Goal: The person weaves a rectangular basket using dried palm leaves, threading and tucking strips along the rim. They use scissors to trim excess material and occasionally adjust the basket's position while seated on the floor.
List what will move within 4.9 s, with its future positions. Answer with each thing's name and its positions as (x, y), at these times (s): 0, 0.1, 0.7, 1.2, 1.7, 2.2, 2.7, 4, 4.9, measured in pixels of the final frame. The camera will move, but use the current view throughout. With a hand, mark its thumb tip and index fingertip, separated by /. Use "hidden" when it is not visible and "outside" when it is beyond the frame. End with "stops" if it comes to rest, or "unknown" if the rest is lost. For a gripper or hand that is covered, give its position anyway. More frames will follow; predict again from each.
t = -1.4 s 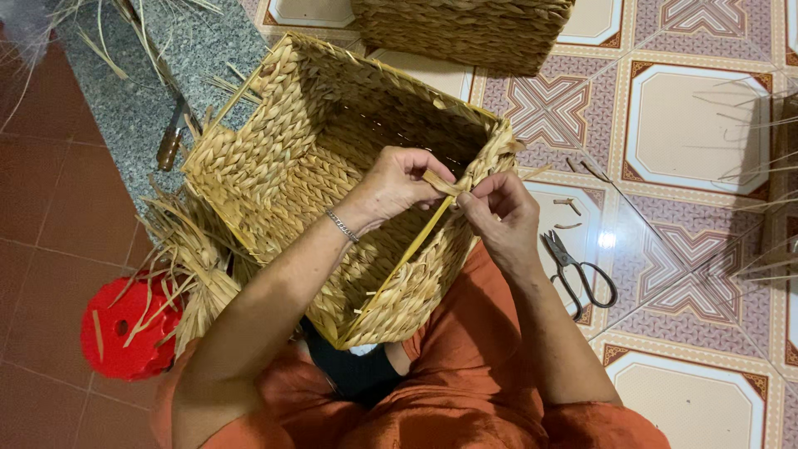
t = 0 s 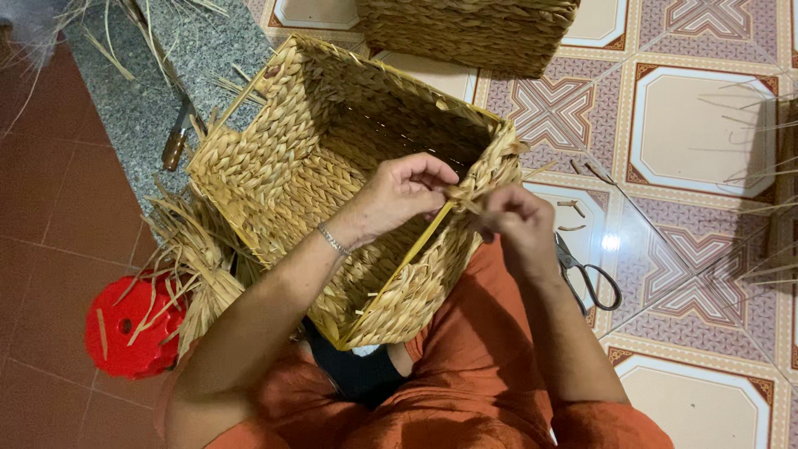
open rectangular woven basket: (353, 190) (355, 189) (354, 188) (355, 187) (355, 196) (353, 192) (356, 190) (353, 196) (373, 189)
short dried leaf strip: (464, 197) (474, 206) (473, 224) (458, 218) (452, 241) (436, 232) (445, 243) (430, 218) hidden
left hand: (445, 197)/(454, 176) (445, 202)/(454, 179) (444, 210)/(447, 182) (448, 209)/(447, 183) (450, 213)/(449, 207) (428, 225)/(429, 220) (434, 241)/(447, 221) (418, 229)/(415, 225) (418, 230)/(418, 243)
right hand: (491, 214)/(490, 218) (507, 228)/(505, 230) (523, 216)/(495, 248) (458, 229)/(467, 252) (453, 261)/(466, 264) (442, 233)/(427, 216) (451, 254)/(459, 258) (466, 242)/(440, 226) (570, 163)/(578, 164)

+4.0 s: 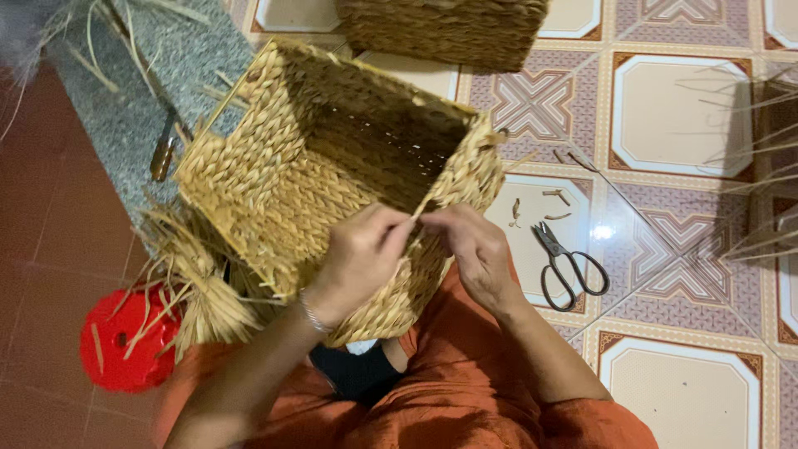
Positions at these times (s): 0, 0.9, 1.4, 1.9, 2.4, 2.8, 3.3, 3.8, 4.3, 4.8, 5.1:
open rectangular woven basket: (339, 190) (356, 185) (361, 192) (373, 182) stops
black scissors: (564, 263) (564, 263) (559, 261) (558, 259) (517, 191) (498, 187) (496, 188) (538, 207) (574, 261) (573, 256) (573, 265)
thin dried leaf offcut: hidden (535, 141) (535, 141) (535, 141) (630, 72) (626, 84) (609, 70) (564, 24) (419, 68) (317, 219) (270, 289)
left hand: (409, 223)/(406, 220) (410, 225)/(410, 237) (413, 226)/(391, 235) (497, 158)/(488, 137) (529, 133)/(517, 126) (535, 140)/(522, 128) (538, 131)/(520, 121) (515, 77)/(509, 78) (385, 138)/(380, 132) (275, 224)/(271, 207) (231, 274)/(233, 266)
right hand: (455, 234)/(430, 220) (559, 154)/(567, 154) (559, 272)/(570, 264) (551, 272)/(565, 255) (471, 226)/(512, 174) (459, 209)/(501, 167) (463, 204)/(499, 169) (511, 212)/(535, 188) (559, 272)/(576, 252) (542, 248)/(556, 235) (489, 243)/(505, 215)

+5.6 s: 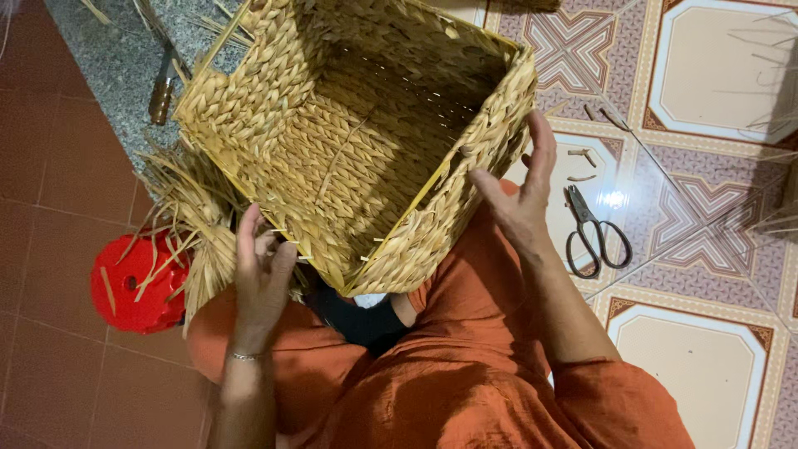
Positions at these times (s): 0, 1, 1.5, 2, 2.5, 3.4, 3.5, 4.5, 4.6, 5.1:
open rectangular woven basket: (358, 131) (288, 146) (307, 143) (324, 140) (386, 142) stops
tied bundle of dried leaves: (206, 231) (206, 231) (206, 231) (197, 209) (135, 129) (247, 88) (245, 81) (280, 56) (276, 35) outside
long dried leaf strip: hidden hidden hidden hidden hidden hidden hidden (218, 175) (223, 185) (195, 266)
left hand: (290, 245)/(257, 209) (217, 238)/(218, 224) (266, 269)/(258, 275) (247, 262)/(223, 268) (177, 268)/(152, 244) (202, 288)/(178, 246) (199, 285)/(157, 253) (207, 276)/(210, 269) (215, 287)/(219, 281) (199, 447)/(203, 441)
right hand: (475, 174)/(534, 116) (439, 184)/(447, 148) unknown

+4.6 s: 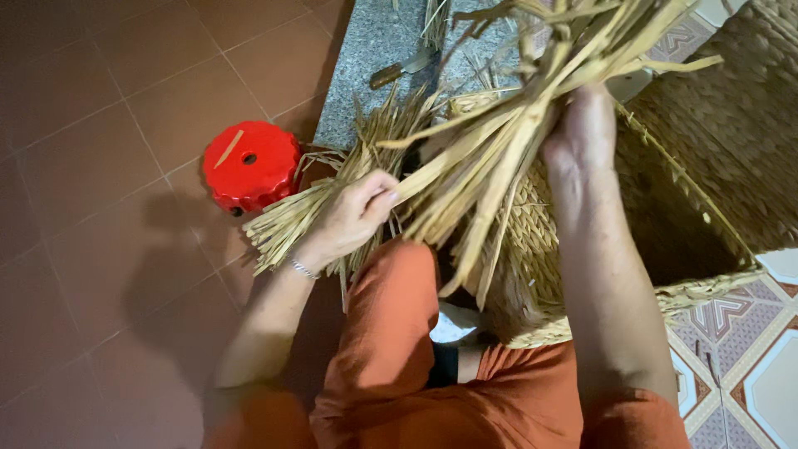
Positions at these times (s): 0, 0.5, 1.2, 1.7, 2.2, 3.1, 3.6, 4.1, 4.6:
tied bundle of dried leaves: (549, 94) (585, 53) (366, 164) stops
long dried leaf strip: (468, 147) (323, 170) (281, 131) (599, 172) (703, 314) (712, 319) (660, 388) (687, 392) (690, 397)
left hand: (389, 199)/(392, 197) (202, 292)/(205, 291) (306, 237)/(300, 206) (413, 269)/(418, 270) (406, 300)/(405, 301) (610, 320)/(627, 332) (613, 351)/(609, 361) (655, 354)/(662, 346) (657, 358)/(659, 353)
right hand: (589, 54)/(562, 61) outside (374, 148)/(358, 169) (762, 81)/(702, 84) outside (719, 380)/(738, 366) (657, 370)/(666, 363) (664, 365)/(677, 365) (674, 369)/(685, 374)

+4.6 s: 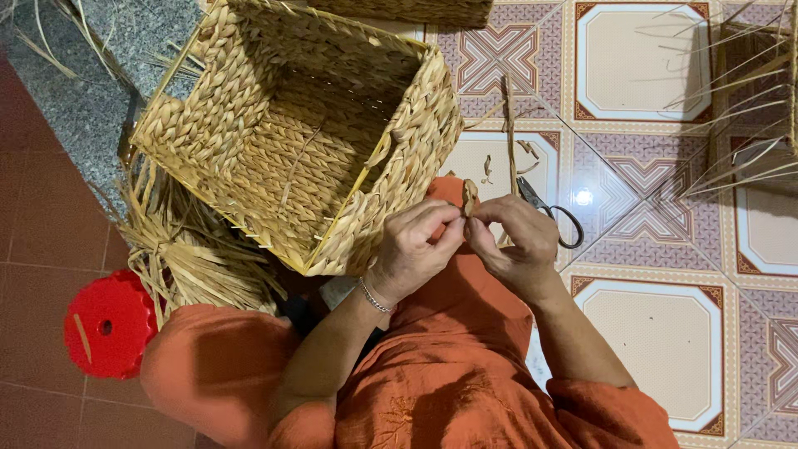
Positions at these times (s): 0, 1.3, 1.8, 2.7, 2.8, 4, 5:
long dried leaf strip: (499, 227) (477, 306) (477, 281) (343, 218) (337, 219) (469, 198) (455, 183)
split-off dried leaf strip: hidden hidden hidden (641, 251) (605, 238) (627, 200) (627, 200)
left hand: (459, 219)/(454, 215) (456, 219)/(452, 210) (435, 196)/(440, 196) (114, 194)/(98, 187) (134, 188)/(106, 182) (334, 213)/(332, 217) (384, 282)/(388, 290)
right hand: (474, 217)/(479, 216) (468, 222)/(471, 215) (490, 222)/(486, 223) (750, 258)/(736, 252) (729, 251)/(730, 249) (628, 179)/(632, 185) (460, 177)/(449, 181)

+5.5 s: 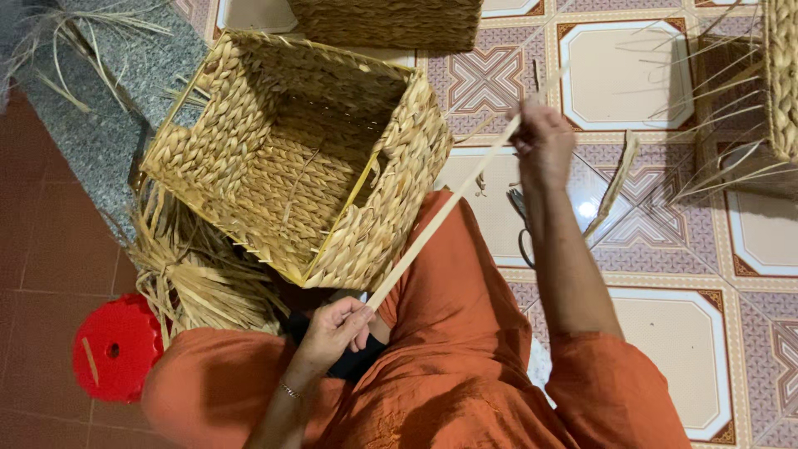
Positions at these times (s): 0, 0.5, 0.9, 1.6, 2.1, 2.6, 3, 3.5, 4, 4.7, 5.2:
open rectangular woven basket: (297, 156) (297, 156) (315, 153) (314, 161) (317, 159) (317, 158) (317, 158) (316, 158) (317, 159) (315, 149) (314, 158)
long dried leaf strip: (468, 185) (543, 186) (627, 187) (547, 150) (537, 147) (532, 146) (522, 145) (511, 145) (497, 148) (486, 181) (279, 151)
left hand: (366, 309)/(373, 320) (394, 263)/(388, 239) (386, 178)/(387, 160) (364, 166)/(360, 154) (392, 177)/(385, 161) (379, 167)/(374, 171) (374, 167)/(380, 171) (377, 177)/(379, 176) (375, 177)/(371, 175) (378, 172)/(373, 176) (378, 180)/(373, 176)

